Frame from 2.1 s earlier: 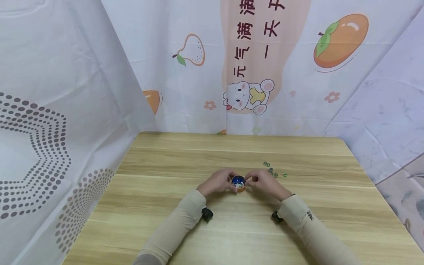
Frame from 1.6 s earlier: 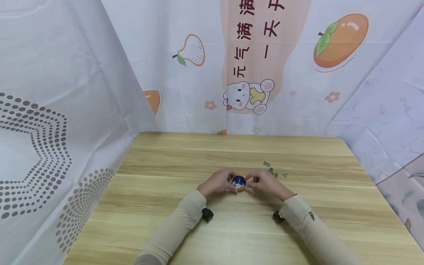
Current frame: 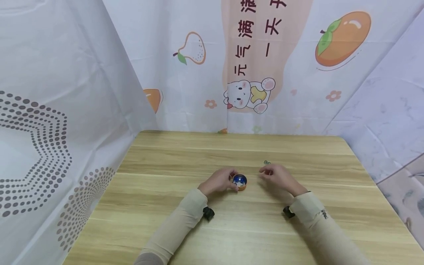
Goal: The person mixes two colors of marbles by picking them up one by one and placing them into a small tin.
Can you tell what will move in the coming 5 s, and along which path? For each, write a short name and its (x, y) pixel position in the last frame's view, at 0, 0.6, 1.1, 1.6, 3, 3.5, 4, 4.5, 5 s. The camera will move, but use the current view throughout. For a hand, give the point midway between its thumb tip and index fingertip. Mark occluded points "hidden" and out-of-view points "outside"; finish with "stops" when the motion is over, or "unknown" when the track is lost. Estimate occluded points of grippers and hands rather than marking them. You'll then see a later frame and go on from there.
green glass marble: hidden hidden (275, 174) (276, 174) (276, 174) (276, 174) (276, 172) (273, 169) (269, 168)
right hand: (259, 175) (272, 168) (276, 174) (277, 176) (276, 176) (277, 175) (277, 174) (273, 172) (268, 172)

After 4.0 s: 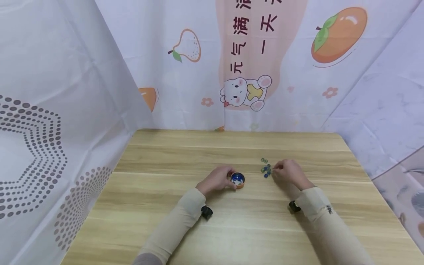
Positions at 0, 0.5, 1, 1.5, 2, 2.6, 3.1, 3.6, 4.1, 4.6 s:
green glass marble: (272, 170) (269, 167) (265, 166) (258, 167) (248, 171) (244, 177) (243, 178) stops
right hand: (274, 172) (269, 169) (265, 170) (257, 170) (247, 173) (243, 178) stops

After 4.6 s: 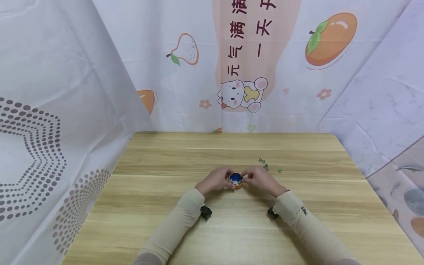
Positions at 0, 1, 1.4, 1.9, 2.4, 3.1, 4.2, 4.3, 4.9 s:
right hand: (240, 180) (262, 172) (271, 169) (281, 168) (282, 172) (279, 173) (277, 174) (277, 174) (271, 172)

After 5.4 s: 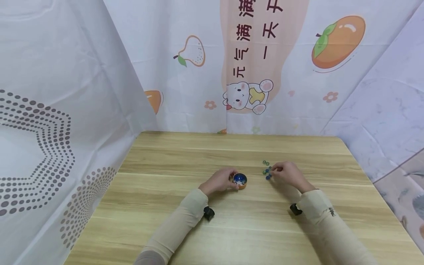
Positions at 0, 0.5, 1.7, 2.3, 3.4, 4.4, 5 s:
clear marble with green swirl: (270, 171) (265, 170) (249, 174) (246, 177) (240, 182) hidden hidden
right hand: (271, 173) (264, 173) (249, 175) (245, 178) (244, 179) (255, 169) (263, 168)

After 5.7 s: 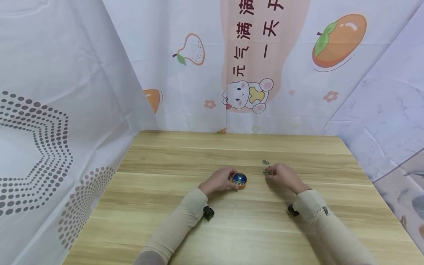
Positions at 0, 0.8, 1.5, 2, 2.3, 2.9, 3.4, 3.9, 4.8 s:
blue glass marble: (267, 177) (267, 177) (262, 175) (257, 173) (254, 171) (249, 172) (246, 174) (245, 178) (244, 178)
right hand: (266, 178) (266, 179) (262, 177) (256, 174) (254, 173) (249, 174) (245, 176) (243, 179) (244, 181)

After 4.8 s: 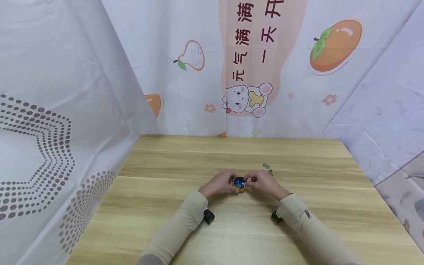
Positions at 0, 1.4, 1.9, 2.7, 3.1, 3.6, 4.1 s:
right hand: (244, 184) (266, 172) (273, 179) (273, 183) (274, 182) (270, 179) (266, 177)

